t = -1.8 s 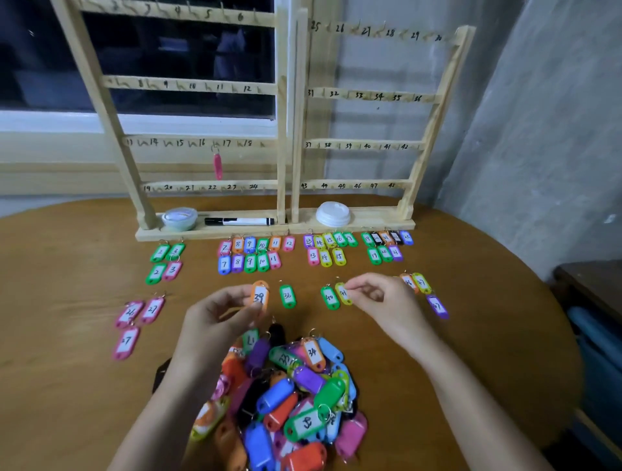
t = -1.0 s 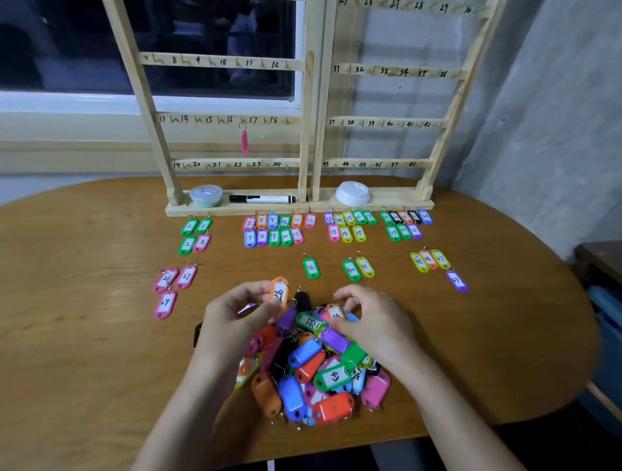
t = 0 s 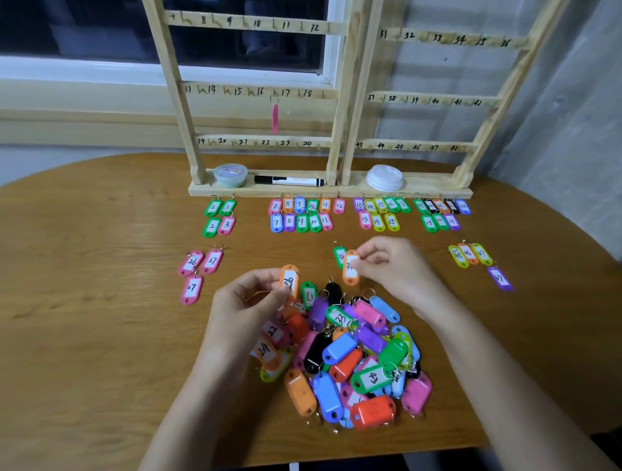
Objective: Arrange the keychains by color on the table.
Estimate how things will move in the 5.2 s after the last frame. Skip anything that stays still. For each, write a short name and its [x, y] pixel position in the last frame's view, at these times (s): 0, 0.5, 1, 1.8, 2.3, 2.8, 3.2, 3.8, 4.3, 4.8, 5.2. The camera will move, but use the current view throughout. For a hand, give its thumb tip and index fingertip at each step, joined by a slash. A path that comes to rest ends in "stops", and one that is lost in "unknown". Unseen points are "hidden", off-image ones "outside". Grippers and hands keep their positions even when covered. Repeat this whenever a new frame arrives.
orange key tag numbered 39: [289, 282] [271, 279] [264, 285] [263, 290] [311, 296] [366, 306] [373, 306] [368, 261] stops
orange key tag numbered 34: [351, 267] [310, 260] [307, 263] [297, 259] stops
purple key tag numbered 5: hidden [274, 303] [274, 303] [274, 303] [274, 303] [274, 303] [278, 297] [284, 274] [292, 285] [298, 284] [317, 301]
left hand: [287, 289]/[290, 279] [269, 287]/[272, 277] [262, 293]/[264, 283] [263, 299]/[265, 287] [301, 307]/[303, 295] [255, 293]/[256, 283] [279, 302]/[276, 281] [287, 273]/[287, 270] [299, 288]/[298, 281] [294, 289]/[298, 285] [309, 313]/[304, 306]
right hand: [349, 264]/[353, 259] [307, 250]/[311, 247] [301, 246]/[306, 253] [339, 264]/[321, 265] [311, 301]/[309, 301] [366, 305]/[368, 292] [372, 307]/[372, 294] [367, 255]/[367, 247] [377, 279]/[362, 275] [385, 265]/[363, 263] [322, 305]/[318, 306]

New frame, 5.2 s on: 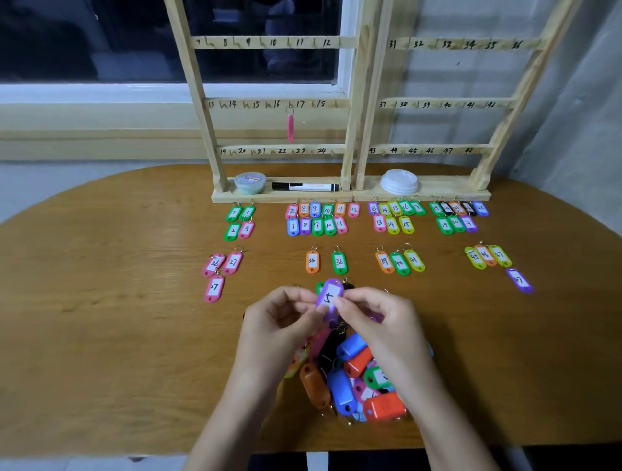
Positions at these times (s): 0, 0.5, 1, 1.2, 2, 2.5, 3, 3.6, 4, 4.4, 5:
purple key tag numbered 5: [329, 297] [371, 289] [377, 293] [381, 292] [349, 240] [303, 202] [267, 219] [273, 209] stops
green key tag numbered 17: [320, 287] [320, 287] [323, 288] [330, 287] [279, 234] [227, 198] [212, 202] [211, 200] [215, 200] [237, 200] [336, 286]
left hand: [323, 309]/[318, 302] [259, 291]/[262, 281] [332, 281]/[323, 269] [332, 282]/[328, 264] [279, 239]/[282, 230] [232, 208]/[229, 204] [217, 211]/[213, 207] [218, 209]/[213, 205] [221, 211]/[216, 205] [239, 211]/[236, 206] [313, 299]/[310, 285]
right hand: [335, 302]/[331, 303] [375, 291]/[373, 290] [383, 295]/[380, 297] [385, 294]/[383, 296] [352, 240]/[352, 238] [301, 202]/[303, 197] [267, 208]/[270, 199] [266, 217]/[269, 213] [263, 217]/[266, 212] [279, 184]/[273, 188] [339, 284]/[337, 280]

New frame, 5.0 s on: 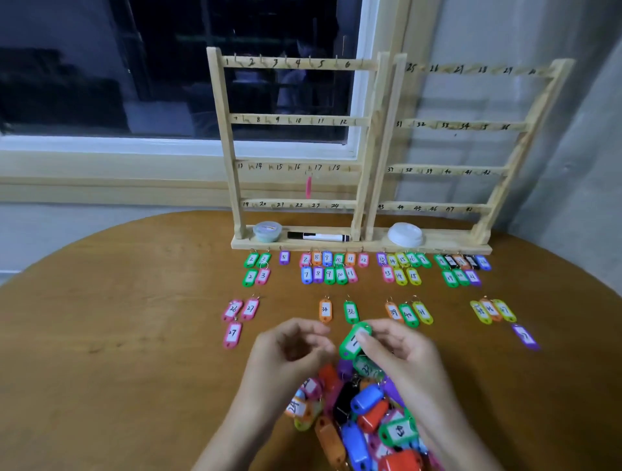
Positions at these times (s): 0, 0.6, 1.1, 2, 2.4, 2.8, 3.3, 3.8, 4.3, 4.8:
green key tag numbered 17: [355, 341] [431, 383] [428, 377] [431, 329] [435, 277] [433, 282] [432, 277] stops
pink key tag numbered 5: [304, 346] [304, 340] [312, 327] [350, 295] [346, 293] [347, 293] [343, 296] [375, 341] [418, 360] [417, 358]
left hand: [330, 351]/[328, 337] [314, 348]/[311, 332] [320, 328]/[311, 324] [352, 297]/[356, 282] [350, 295]/[351, 291] [360, 294]/[352, 290] [344, 301]/[344, 295] [370, 355]/[369, 343] [335, 345]/[337, 341] [318, 351]/[328, 335]
right hand: [355, 337]/[354, 334] [431, 382]/[427, 371] [434, 373]/[428, 361] [436, 326]/[439, 312] [438, 268]/[440, 263] [438, 266]/[438, 263] [431, 277]/[426, 272] [391, 364]/[383, 360] [418, 365]/[418, 369] [418, 364]/[415, 363]

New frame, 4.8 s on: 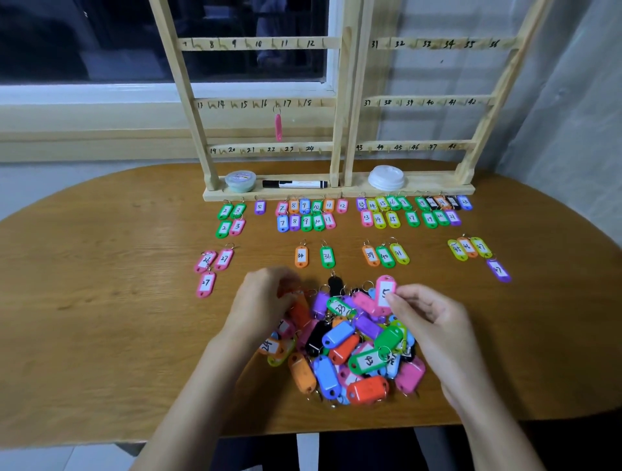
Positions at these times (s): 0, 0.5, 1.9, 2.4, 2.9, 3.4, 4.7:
pink key tag numbered 5: [385, 292] [385, 292] [380, 275] [308, 220] [259, 222] stops
orange key tag numbered 12: [299, 310] [299, 309] [286, 277] [257, 253] [242, 238] [228, 223] [309, 253]
red key tag numbered 4: hidden hidden [287, 291] [274, 274] [273, 274] [273, 274] [279, 270]
left hand: [292, 295]/[302, 279] [290, 299]/[298, 278] [284, 259]/[286, 254] [258, 245]/[257, 234] [223, 221]/[225, 221] [232, 235]/[220, 215] [277, 280]/[287, 259]
right hand: [386, 298]/[383, 298] [385, 297]/[384, 297] [382, 281]/[381, 271] [310, 222]/[310, 217] [259, 217]/[262, 210] [263, 217]/[260, 221] [309, 256]/[310, 252]

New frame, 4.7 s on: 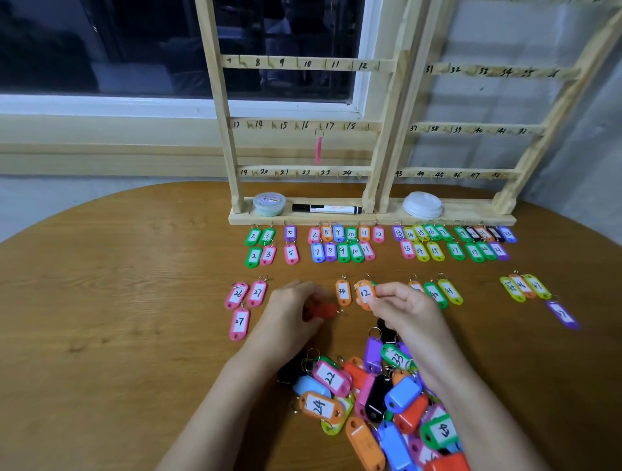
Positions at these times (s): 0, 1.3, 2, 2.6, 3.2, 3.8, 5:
orange key tag numbered 12: [365, 294] [387, 250] [381, 251] stops
red key tag numbered 4: [324, 310] [344, 257] [344, 253] [377, 274] [400, 259] [402, 259] [390, 266]
black key tag numbered 33: [387, 330] [387, 330] [387, 330] [387, 330] [387, 330] [358, 290] [350, 275]
left hand: [319, 320]/[331, 297] [338, 257]/[336, 236] [338, 256]/[343, 248] [379, 284]/[374, 281] [380, 314]/[383, 311] [360, 273]/[357, 272] [348, 268]/[352, 263]
right hand: [364, 297]/[363, 292] [389, 248]/[389, 241] [404, 260]/[400, 255] [381, 268]/[379, 260] [404, 251]/[406, 246] [407, 250]/[408, 243] [397, 257]/[396, 252]

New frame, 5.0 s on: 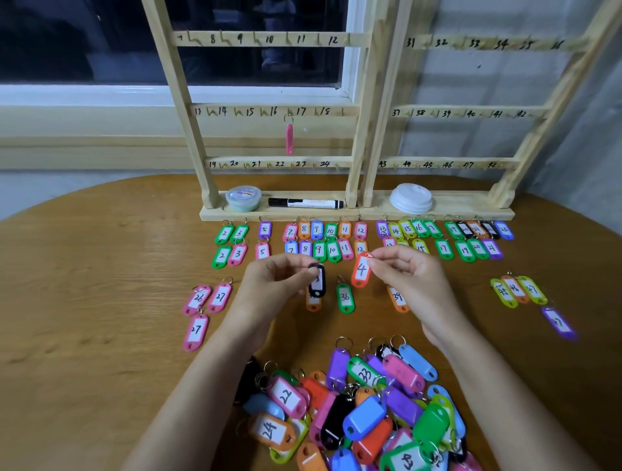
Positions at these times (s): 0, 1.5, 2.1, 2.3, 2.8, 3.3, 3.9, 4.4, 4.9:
red key tag numbered 4: [362, 270] [248, 233] stops
black key tag numbered 33: [317, 280] [224, 248] [339, 287] [373, 291] [393, 312] [406, 303] [355, 288] [297, 295] [297, 298]
purple key tag numbered 36: [337, 368] [337, 368] [337, 368] [337, 368] [335, 371] [309, 308] [274, 283] [268, 270] [269, 271]
left hand: [315, 272]/[318, 267] [213, 242]/[213, 234] [314, 292]/[315, 283] [326, 316]/[329, 310] [344, 340]/[342, 339] [302, 278]/[305, 283] [277, 266]/[273, 254] [263, 258]/[259, 242] [264, 260]/[261, 244]
right hand: [369, 260]/[368, 254] [253, 209]/[253, 211] [341, 288]/[342, 283] [375, 295]/[377, 292] [397, 313]/[399, 308] [408, 306]/[409, 302] [356, 289]/[358, 284] [296, 288]/[304, 278] [300, 312]/[305, 297]

